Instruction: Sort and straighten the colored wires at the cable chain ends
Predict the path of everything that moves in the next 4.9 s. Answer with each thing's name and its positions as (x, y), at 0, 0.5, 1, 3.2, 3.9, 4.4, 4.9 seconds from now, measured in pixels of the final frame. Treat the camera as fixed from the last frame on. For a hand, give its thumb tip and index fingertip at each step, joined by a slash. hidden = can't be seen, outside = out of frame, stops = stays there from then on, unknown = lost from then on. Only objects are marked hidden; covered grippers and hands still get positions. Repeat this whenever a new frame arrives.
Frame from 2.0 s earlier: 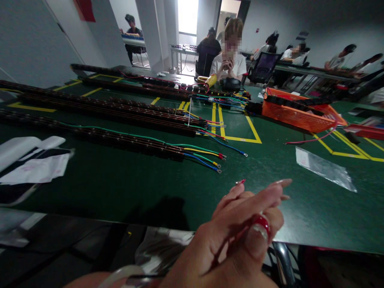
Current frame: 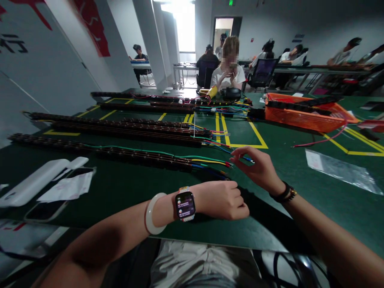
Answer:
long black cable chain with green wire: (96, 152) (96, 152) (107, 149) (116, 132) (117, 132) (111, 133) (111, 133)
short black cable chain: (155, 125) (155, 125) (155, 125) (155, 125) (153, 108) (152, 97) (162, 102)
left hand: (241, 209)/(240, 207) (264, 225)/(257, 216) (236, 199)/(228, 206) unknown
right hand: (234, 161)/(234, 156) (225, 158)/(227, 153) (210, 170)/(211, 159) (191, 143)/(200, 138) unknown

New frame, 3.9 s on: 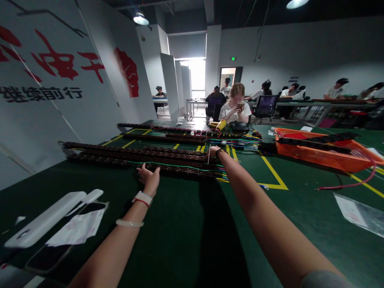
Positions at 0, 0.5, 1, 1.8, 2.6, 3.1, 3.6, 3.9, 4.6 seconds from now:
short black cable chain: (175, 147) (173, 137) (185, 148) (161, 211) (165, 197) (165, 203) (165, 201) stops
left hand: (159, 168)/(145, 164) (161, 160)/(160, 155) (165, 147)/(183, 145) (193, 247)/(208, 245) (228, 211)/(239, 216) (227, 212)/(233, 217) (225, 208)/(235, 215) (226, 208)/(238, 216) (231, 212)/(240, 213)

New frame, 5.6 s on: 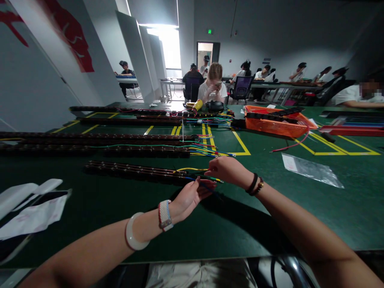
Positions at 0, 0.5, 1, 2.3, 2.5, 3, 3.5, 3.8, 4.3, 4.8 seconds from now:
left hand: (201, 178)/(209, 181) (201, 178)/(208, 182) (213, 187)/(216, 197) (196, 177)/(201, 177) (197, 176)/(197, 178) (197, 175)/(202, 178) (198, 175)/(205, 178) (198, 176)/(205, 179) (197, 175)/(206, 178) (198, 176)/(206, 184)
right hand: (207, 174)/(213, 174) (210, 185)/(213, 186) (206, 183)/(215, 183) (201, 179)/(202, 180) (198, 185)/(198, 183) (202, 186)/(206, 183) (206, 170)/(208, 170) (205, 169)/(207, 168) (208, 182)/(213, 181) (207, 178)/(212, 179)

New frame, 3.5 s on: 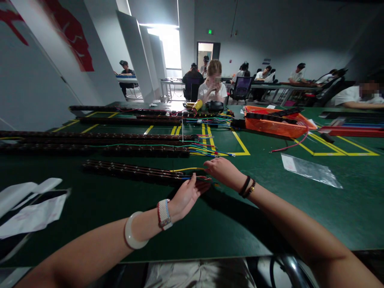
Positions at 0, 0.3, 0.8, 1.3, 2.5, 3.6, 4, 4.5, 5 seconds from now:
left hand: (198, 175)/(204, 178) (198, 176)/(205, 179) (197, 175)/(205, 178) (198, 176)/(205, 184) (205, 179)/(211, 190) (204, 175)/(206, 171) (210, 183)/(210, 175) (211, 189)/(209, 181) (203, 182)/(212, 185)
right hand: (205, 170)/(208, 169) (205, 169)/(207, 168) (208, 181)/(212, 181) (207, 177)/(212, 178) (209, 180)/(216, 180) (195, 188)/(179, 174) (195, 186)/(179, 173) (199, 173)/(194, 155) (198, 180)/(201, 178)

